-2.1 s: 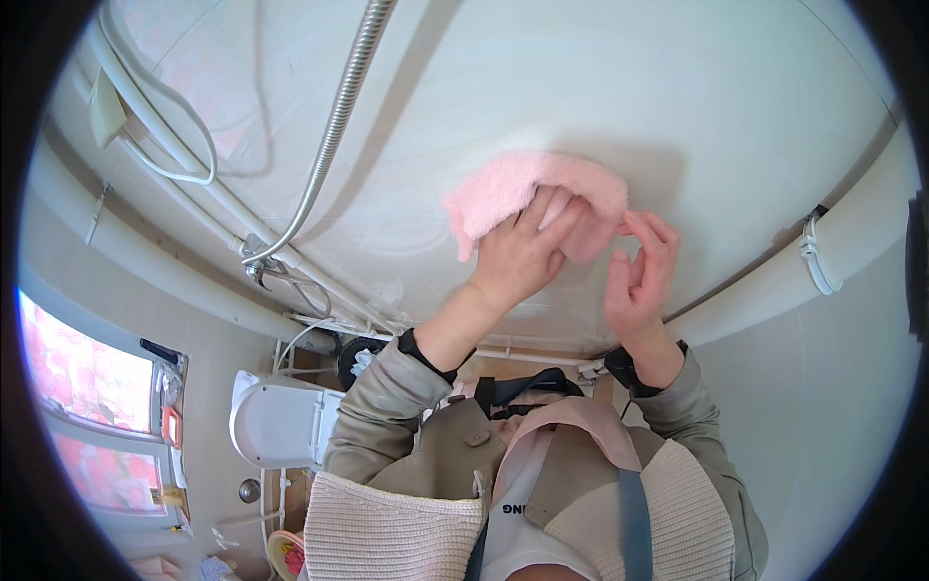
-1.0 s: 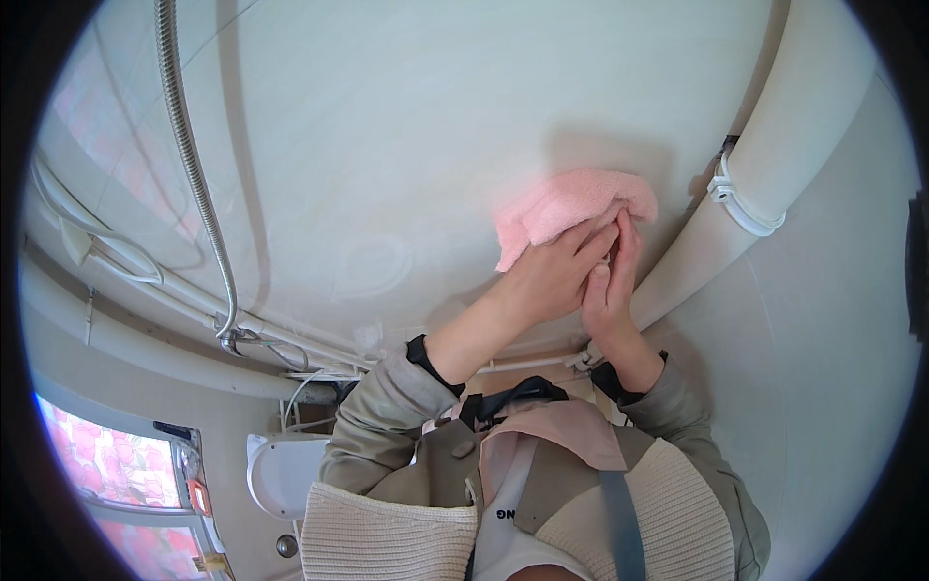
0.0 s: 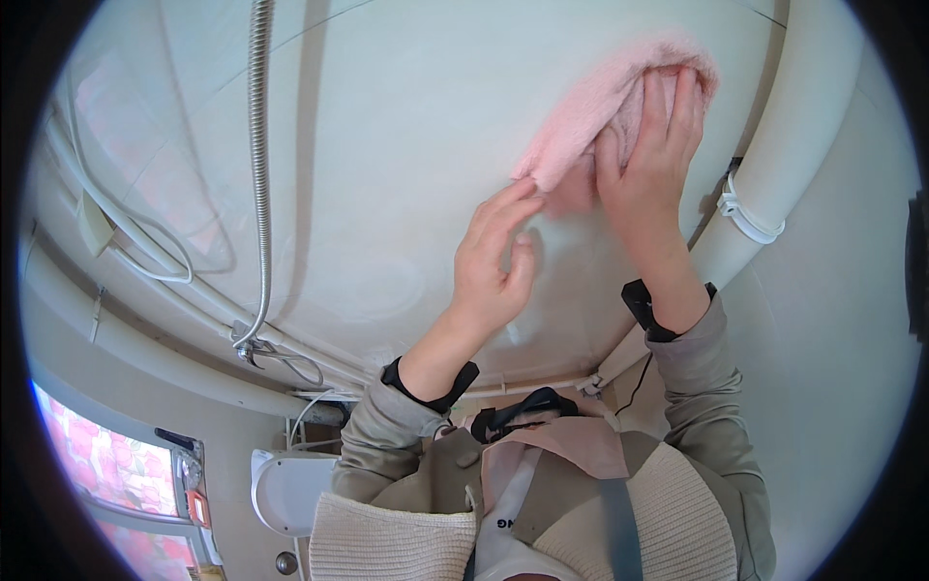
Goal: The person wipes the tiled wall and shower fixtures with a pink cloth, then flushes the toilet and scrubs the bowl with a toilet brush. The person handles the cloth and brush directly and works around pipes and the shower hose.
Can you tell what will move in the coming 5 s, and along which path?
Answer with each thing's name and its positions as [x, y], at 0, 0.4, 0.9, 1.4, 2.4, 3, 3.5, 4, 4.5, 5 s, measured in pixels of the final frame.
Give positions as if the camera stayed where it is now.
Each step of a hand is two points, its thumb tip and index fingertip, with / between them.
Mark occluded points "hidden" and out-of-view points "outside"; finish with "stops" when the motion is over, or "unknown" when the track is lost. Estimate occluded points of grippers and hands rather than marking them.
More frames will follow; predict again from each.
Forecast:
pink cloth: [617, 109] [507, 126] [378, 111] [364, 175] [596, 66] [648, 127] [651, 194] [644, 247] [595, 258] [547, 255]
left hand: [519, 236]/[534, 200] [444, 237]/[436, 198] [390, 245]/[362, 209] [384, 263]/[355, 235] [518, 249]/[500, 193] [559, 265]/[553, 214] [568, 271]/[570, 224] [559, 283]/[564, 240] [523, 285]/[525, 246] [471, 287]/[471, 252]
right hand: [608, 139]/[636, 85] [516, 157]/[498, 105] [386, 151]/[344, 98] [367, 206]/[324, 175] [590, 98]/[598, 29] [639, 159]/[659, 111] [630, 211]/[666, 175] [616, 254]/[663, 225] [582, 269]/[591, 246] [540, 271]/[535, 249]

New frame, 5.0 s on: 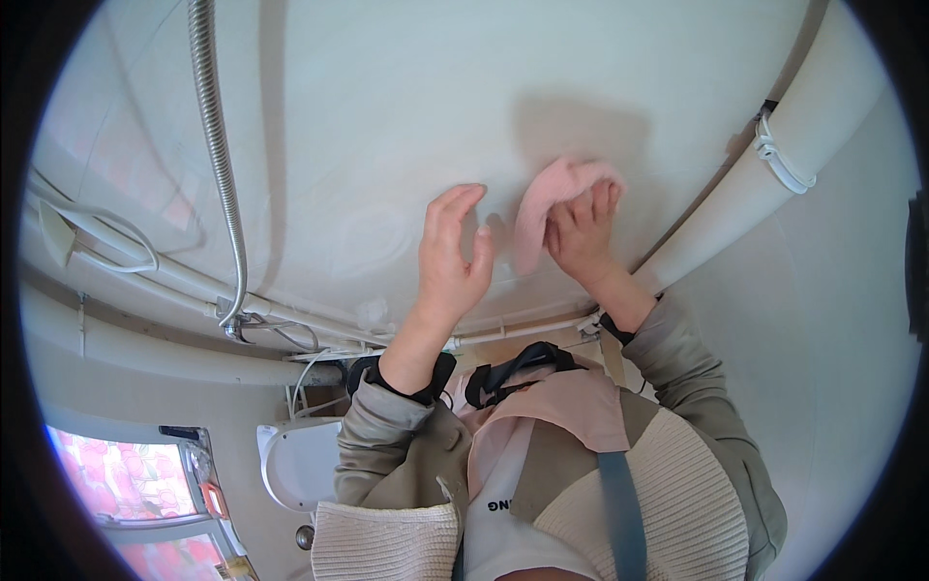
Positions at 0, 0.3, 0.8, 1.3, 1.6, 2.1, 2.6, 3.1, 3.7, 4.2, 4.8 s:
pink cloth: [560, 192] [522, 174] [452, 204] [385, 236] [343, 235] [358, 223] [425, 231] [507, 218] [611, 197] [646, 201] [572, 220]
left hand: [480, 231]/[479, 190] [449, 235]/[447, 200] [384, 250]/[380, 227] [374, 292]/[364, 278] [359, 287]/[326, 261] [368, 272]/[342, 242] [435, 269]/[427, 237] [521, 256]/[526, 222] [617, 238]/[632, 202] [645, 242]/[661, 213] [573, 263]/[584, 228]
right hand: [553, 209]/[548, 185] [515, 210]/[504, 186] [453, 236]/[433, 214] [389, 266]/[361, 247] [350, 274]/[322, 252] [375, 256]/[350, 238] [454, 248]/[442, 236] [541, 235]/[537, 214] [634, 215]/[640, 189] [654, 227]/[674, 201] [600, 247]/[600, 218]

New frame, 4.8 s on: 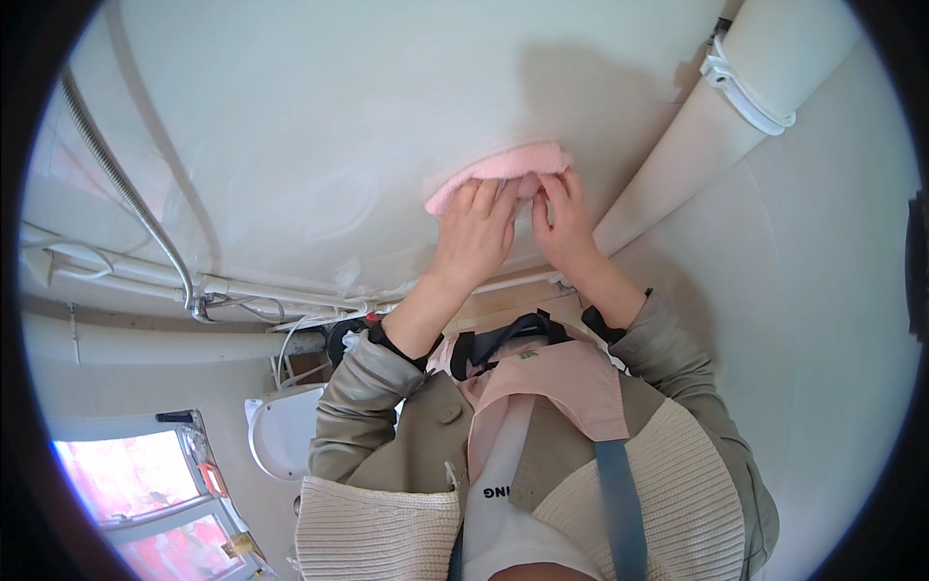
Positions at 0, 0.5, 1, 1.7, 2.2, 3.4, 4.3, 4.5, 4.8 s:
pink cloth: [504, 170] [419, 192] [316, 217] [375, 218] [464, 186] [558, 200] [456, 235] [436, 248] [389, 255]
left hand: [508, 218]/[516, 178] [431, 234]/[425, 200] [340, 248]/[319, 225] [391, 256]/[377, 229] [476, 235]/[471, 197] [558, 238]/[568, 205] [466, 266]/[458, 243] [451, 275]/[440, 256] [408, 278]/[391, 266]
right hand: [538, 199]/[535, 166] [459, 217]/[450, 199] [363, 246]/[338, 225] [419, 242]/[401, 224] [506, 215]/[495, 192] [576, 231]/[577, 199] [489, 245]/[480, 230] [464, 256]/[454, 240] [414, 270]/[400, 256]

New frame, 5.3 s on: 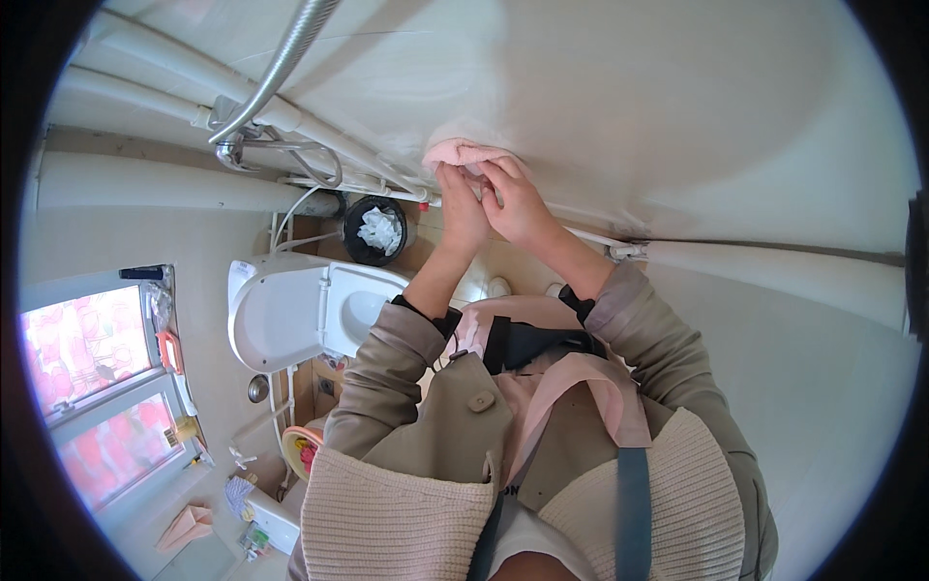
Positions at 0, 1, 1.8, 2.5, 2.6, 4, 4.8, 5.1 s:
pink cloth: [464, 155] [484, 167] [631, 202] [700, 232] [698, 230] [402, 404] [473, 432] [443, 429]
white toilet seat: [363, 309] [363, 309] [363, 309] [363, 309] [363, 309] [363, 309] [380, 316] [357, 336]
left hand: [487, 182]/[464, 159] [496, 185]/[482, 177] [639, 232]/[634, 213] [703, 252]/[710, 242] [700, 252]/[708, 242] [391, 411]/[393, 404] [468, 441]/[470, 438] [438, 437]/[439, 433]
right hand: [488, 187]/[478, 163] [511, 193]/[501, 175] [642, 236]/[649, 210] [708, 246]/[715, 230] [706, 243]/[713, 229] [433, 347]/[433, 338] [440, 315]/[429, 315] [415, 326]/[399, 323]

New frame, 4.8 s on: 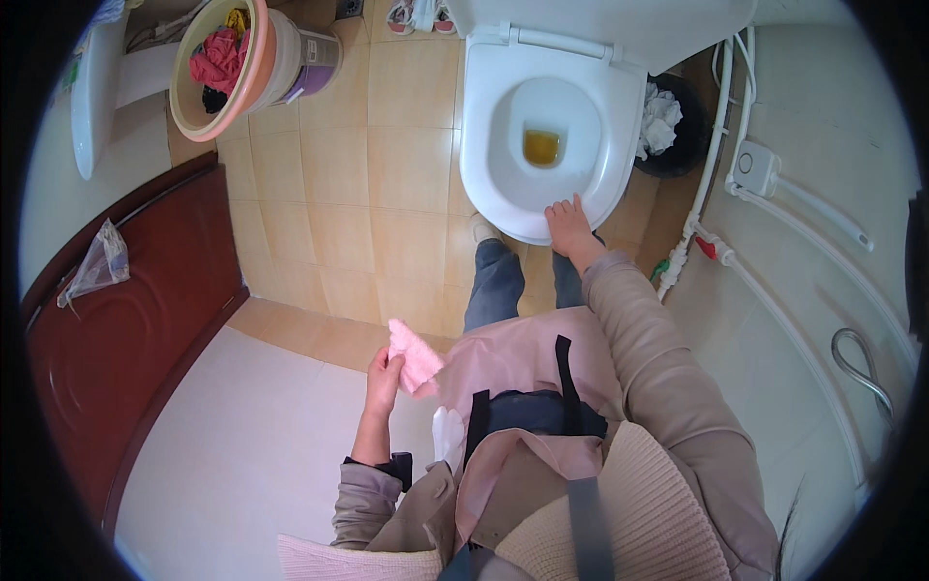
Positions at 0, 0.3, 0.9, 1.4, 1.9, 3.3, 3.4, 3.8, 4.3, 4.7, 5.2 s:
pink cloth: [415, 357] [410, 335] outside outside outside outside outside outside outside outside outside
white toilet seat: [547, 142] [549, 153] outside [604, 5] stops
left hand: [400, 357]/[402, 351] [395, 333]/[397, 324] [430, 21]/[396, 3] outside outside outside outside outside outside outside outside
right hand: [555, 237]/[549, 213] [576, 269]/[575, 233] [666, 2]/outside outside outside outside outside outside outside [676, 42]/[676, 54] outside

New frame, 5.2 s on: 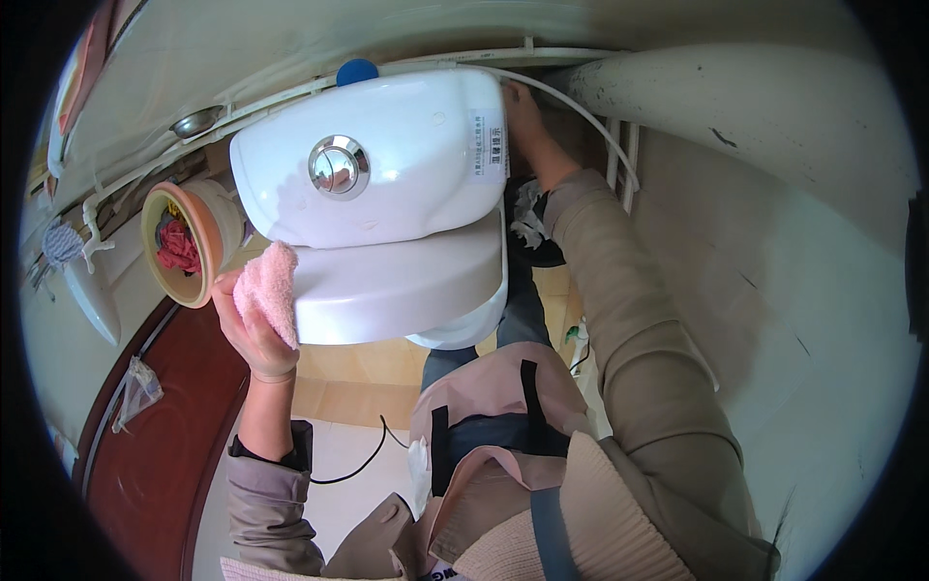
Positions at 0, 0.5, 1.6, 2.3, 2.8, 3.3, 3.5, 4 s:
pink cloth: [270, 290] [269, 296] [290, 260] [287, 314] [381, 365] [394, 371] [388, 371] [397, 373]
white toilet brush with blue bristles: hidden hidden [542, 250] [469, 359] [455, 296] [455, 320] [420, 333] [497, 291]
left hand: [250, 306]/[249, 269] [248, 313]/[245, 277] [273, 270]/[264, 253] [266, 311]/[269, 301] [374, 354]/[371, 358] [386, 357]/[382, 358] [380, 359]/[376, 360] [389, 358]/[385, 359]
right hand: [501, 87]/[506, 85] [492, 75]/[489, 79] [543, 269]/[545, 265] [492, 405]/[504, 380] [448, 300]/[451, 303] [459, 344]/[461, 329] [426, 361]/[425, 343] [521, 347]/[526, 320]

